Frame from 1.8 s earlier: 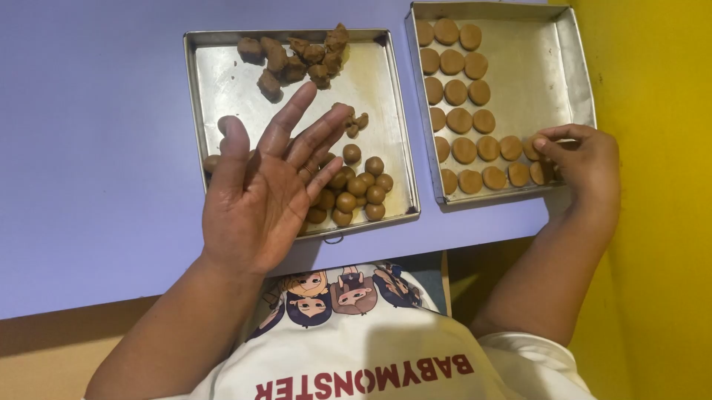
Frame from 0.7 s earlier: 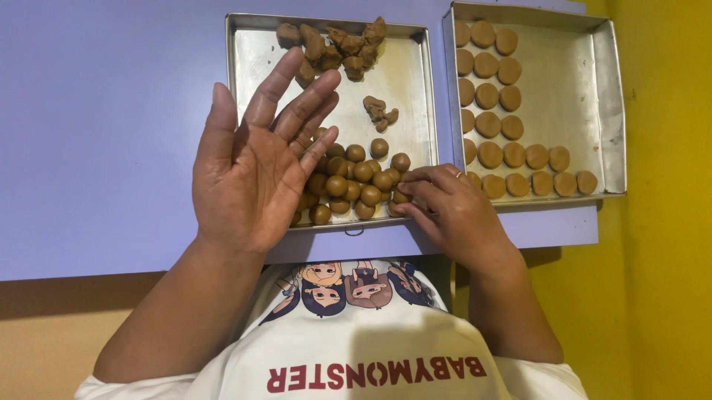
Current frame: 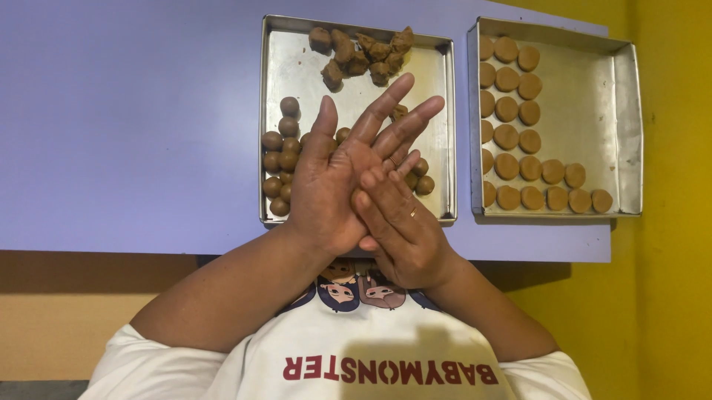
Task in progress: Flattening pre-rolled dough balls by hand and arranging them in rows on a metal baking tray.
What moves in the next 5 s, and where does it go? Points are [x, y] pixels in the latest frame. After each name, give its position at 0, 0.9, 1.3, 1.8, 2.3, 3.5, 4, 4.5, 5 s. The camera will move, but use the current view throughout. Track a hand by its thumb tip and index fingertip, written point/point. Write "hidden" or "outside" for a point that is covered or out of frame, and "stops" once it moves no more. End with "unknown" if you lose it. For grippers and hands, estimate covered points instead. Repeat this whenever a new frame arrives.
brown dough ball: hidden [359, 201] [359, 208] [357, 202] [373, 210] [594, 176] stops
brown dough ball: [421, 167] [421, 167] [421, 167] [421, 167] [421, 167] [421, 167] [421, 167] [424, 170] [407, 178]
left hand: [326, 103]/[411, 79] [319, 99]/[414, 81] [313, 104]/[414, 81] [308, 93]/[413, 69] [325, 115]/[412, 79] [309, 105]/[381, 72] [297, 97]/[367, 62] [283, 95]/[351, 60] [344, 103]/[420, 85]
right hand: [366, 242]/[362, 199] [398, 237]/[371, 182] [400, 243]/[381, 185] [382, 234]/[372, 182] [373, 226]/[367, 194] [600, 174]/[605, 170] [557, 143]/[552, 124] [421, 180]/[423, 165] [373, 221]/[366, 193]

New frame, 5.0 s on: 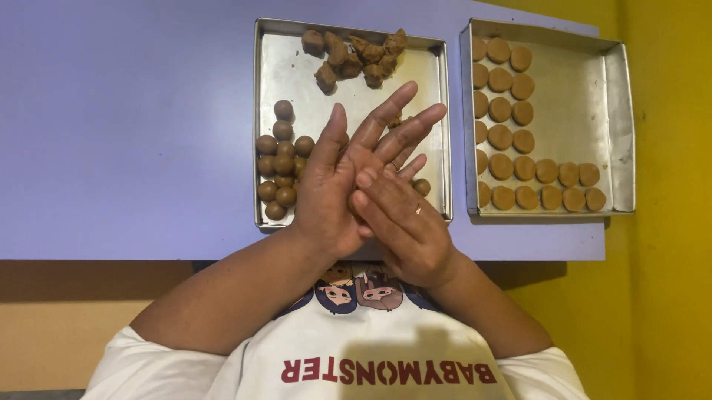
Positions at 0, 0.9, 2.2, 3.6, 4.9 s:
brown dough ball: [406, 181] [355, 208] [365, 209] [613, 176] [608, 179]
left hand: [337, 108]/[413, 88] [326, 110]/[415, 91] [315, 105]/[419, 85] [302, 109]/[377, 75] [281, 103]/[354, 64]
right hand: [369, 225]/[361, 198] [370, 234]/[358, 194] [409, 230]/[393, 171] [617, 177]/[627, 174] [474, 191]/[466, 169]

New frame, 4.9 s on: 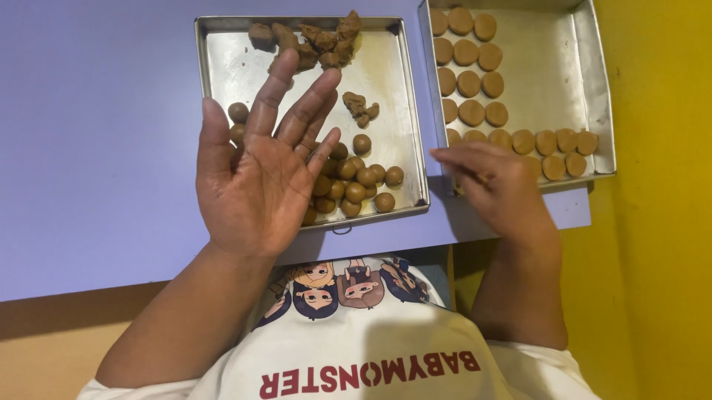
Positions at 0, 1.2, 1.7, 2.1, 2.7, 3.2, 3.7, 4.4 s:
brown dough ball: [394, 176] [318, 208] [318, 210] [319, 203] [316, 200] [310, 212] [310, 215] [323, 234]
left hand: [210, 109]/[291, 56] [269, 111]/[364, 71] [264, 109]/[370, 74] [268, 105]/[362, 74] [254, 107]/[357, 69] [244, 109]/[359, 71] [240, 112]/[363, 73] [241, 129]/[347, 73]
right hand: [448, 172]/[436, 151] [336, 242]/[322, 200] [339, 240]/[324, 197] [326, 254]/[304, 214] [329, 242]/[303, 204] [345, 245]/[318, 200] [339, 235]/[321, 190] [337, 247]/[333, 236]

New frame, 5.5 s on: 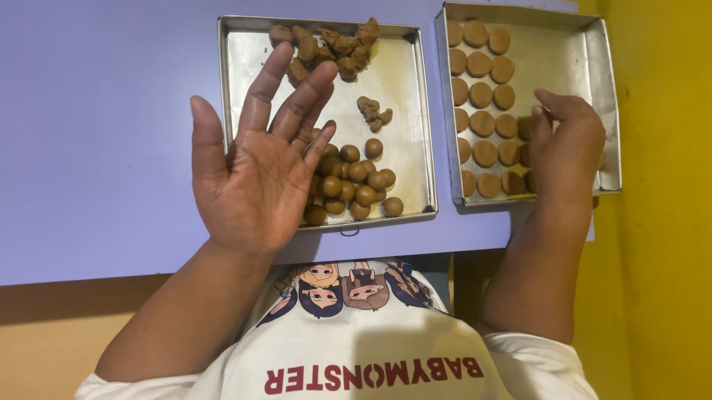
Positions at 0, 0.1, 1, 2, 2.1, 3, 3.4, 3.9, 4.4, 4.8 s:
brown dough ball: [376, 181] [376, 181] [326, 208] [322, 214] [324, 215] [323, 208] [321, 205] [322, 211] [333, 223] [357, 234]
left hand: [198, 109]/[285, 48] [201, 107]/[288, 49] [285, 111]/[375, 80] [276, 103]/[382, 73] [275, 100]/[386, 74] [275, 105]/[376, 77] [268, 108]/[364, 78] [263, 115]/[368, 78] [284, 123]/[380, 86] [307, 126]/[397, 99]
right hand: [543, 111]/[539, 93] [492, 133]/[474, 108] [347, 231]/[335, 201] [368, 238]/[340, 188] [371, 241]/[352, 185] [346, 252]/[320, 219] [337, 250]/[308, 226] [348, 247]/[319, 208] [344, 227]/[324, 202] [361, 247]/[352, 237]

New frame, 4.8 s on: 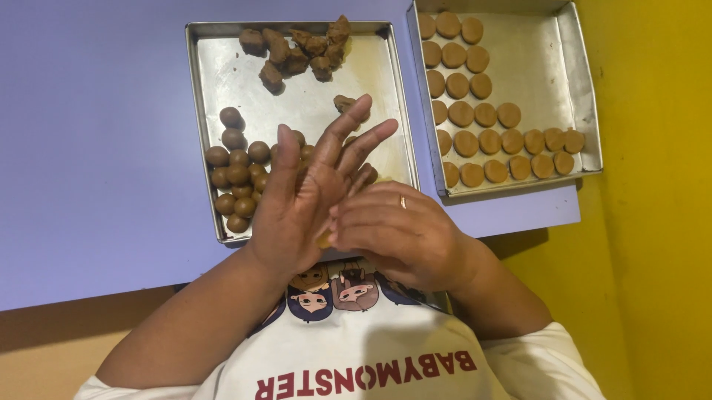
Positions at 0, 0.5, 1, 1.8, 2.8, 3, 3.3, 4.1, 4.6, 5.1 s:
brown dough ball: [326, 238] [538, 110] [530, 115] stops
brown dough ball: hidden [364, 174] [364, 174] [364, 171] [273, 218] [278, 220] [281, 219] [268, 223] [265, 232] [262, 240]
left hand: [275, 132]/[370, 98] [203, 117]/[290, 72] [192, 113]/[274, 65] [212, 113]/[284, 75] [256, 106]/[359, 76] [262, 109]/[366, 79] [253, 109]/[359, 80] [248, 111]/[351, 76] [240, 113]/[349, 72] [247, 123]/[355, 79]
right hand: [345, 249]/[334, 239] [545, 104]/[550, 97] [538, 109]/[535, 105] [381, 181]/[381, 158] [357, 238]/[333, 183] [337, 238]/[318, 195] [366, 233]/[336, 181] [344, 242]/[331, 176] [328, 254]/[307, 214] [335, 241]/[310, 203]

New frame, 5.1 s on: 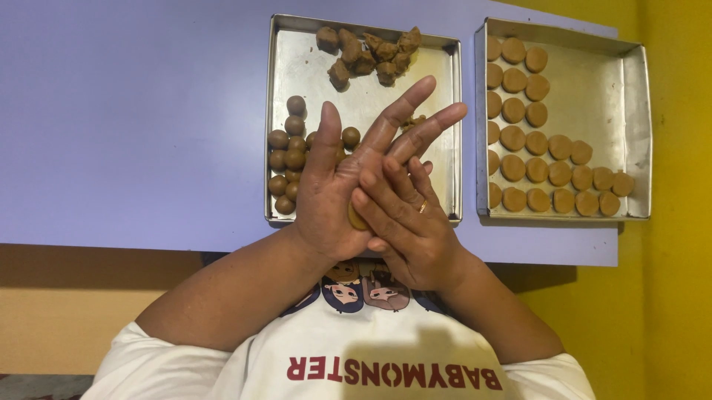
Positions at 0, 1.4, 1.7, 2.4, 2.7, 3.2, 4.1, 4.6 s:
brown dough ball: [358, 214] [621, 130] [606, 147] stops
brown dough ball: [407, 150] [407, 150] [407, 150] [407, 150] [399, 150] [374, 190] [358, 203] hidden
left hand: [327, 109]/[430, 85] [331, 105]/[411, 89] [317, 100]/[399, 81] [299, 90]/[359, 66] [280, 87]/[341, 63] [330, 106]/[398, 86] [324, 98]/[424, 81] [324, 94]/[419, 79]
right hand: [376, 238]/[361, 197] [619, 128]/[627, 113] [608, 142]/[612, 135] [503, 142]/[488, 116] [403, 165]/[388, 141] [372, 204]/[370, 176] [371, 232]/[361, 189] [377, 239]/[346, 196]

